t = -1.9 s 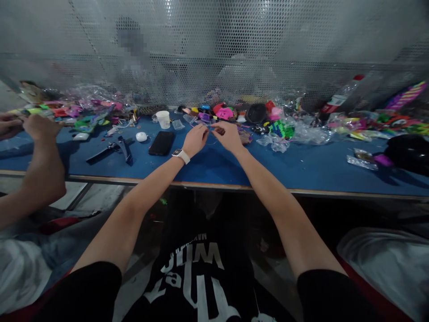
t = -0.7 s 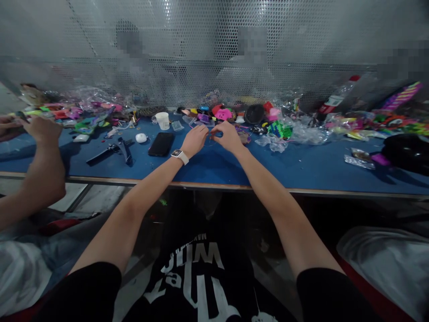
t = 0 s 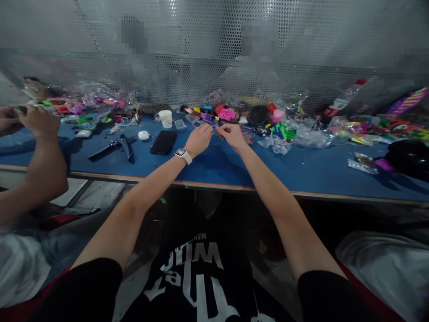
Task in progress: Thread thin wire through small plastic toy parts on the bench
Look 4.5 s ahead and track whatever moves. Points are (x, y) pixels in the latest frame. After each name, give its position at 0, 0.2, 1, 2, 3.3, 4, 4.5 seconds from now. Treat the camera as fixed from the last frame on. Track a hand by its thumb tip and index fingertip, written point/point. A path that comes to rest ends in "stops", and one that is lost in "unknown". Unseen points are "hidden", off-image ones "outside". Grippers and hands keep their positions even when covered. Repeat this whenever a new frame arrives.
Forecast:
right hand: (210, 126)/(218, 133) (208, 130)/(214, 130) (211, 132)/(209, 132) (214, 138)/(215, 134) (210, 129)/(219, 137) (212, 132)/(212, 135) (211, 134)/(215, 131)

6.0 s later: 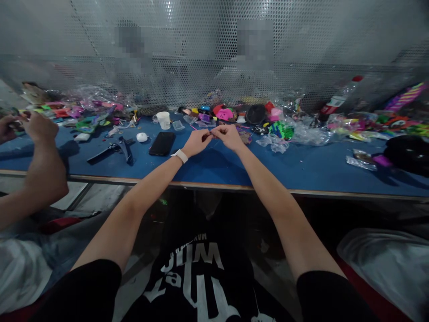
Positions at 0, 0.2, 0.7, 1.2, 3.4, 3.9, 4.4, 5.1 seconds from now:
thin wire strung with small purple beads: (212, 133) (211, 133) (211, 136) (211, 137) (213, 142) (214, 141) (212, 136) (209, 134)

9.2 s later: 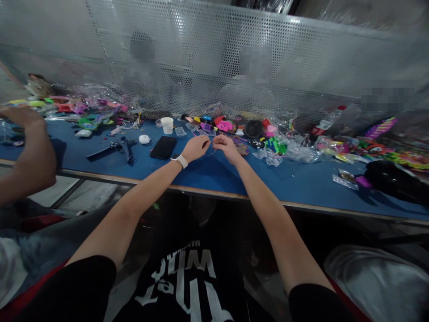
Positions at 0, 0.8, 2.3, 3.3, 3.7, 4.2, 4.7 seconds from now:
right hand: (212, 146)/(213, 142) (206, 145)/(208, 146) (207, 139)/(212, 143) (208, 137)/(209, 142) (207, 138)/(209, 143) (206, 144)/(209, 148) (209, 147)/(210, 148)

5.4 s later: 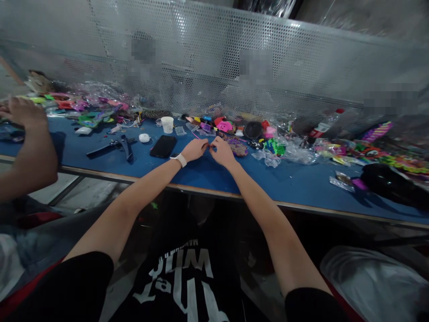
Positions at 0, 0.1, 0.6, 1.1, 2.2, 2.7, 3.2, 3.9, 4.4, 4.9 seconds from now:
thin wire strung with small purple beads: (209, 145) (210, 145) (217, 149) (211, 145) (211, 144) (212, 146) (211, 147) (214, 148) (213, 146) (211, 145)
left hand: (205, 145)/(206, 149) (207, 145)/(207, 150) (215, 149)/(215, 153) (208, 142)/(207, 148) (209, 143)/(207, 149) (209, 145)/(209, 149) (209, 145)/(209, 150) (211, 148)/(210, 153) (211, 143)/(207, 151) (211, 141)/(206, 150)
right hand: (210, 148)/(208, 150) (211, 148)/(209, 151) (217, 152)/(217, 151) (212, 143)/(211, 144) (210, 144)/(210, 146) (209, 147)/(210, 149) stops

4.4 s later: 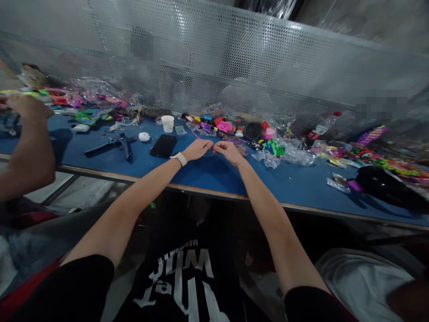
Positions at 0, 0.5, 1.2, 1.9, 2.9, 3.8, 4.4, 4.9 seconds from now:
left hand: (212, 143)/(207, 152) (212, 141)/(207, 151) (214, 135)/(210, 139) (206, 129)/(209, 139) (213, 136)/(209, 146) (218, 141)/(209, 151) (215, 135)/(209, 147) (213, 137)/(208, 147)
right hand: (209, 148)/(213, 150) (210, 148)/(213, 149) (218, 140)/(219, 142) (213, 143)/(213, 143) (212, 144)/(213, 146) (214, 147)/(211, 150) stops

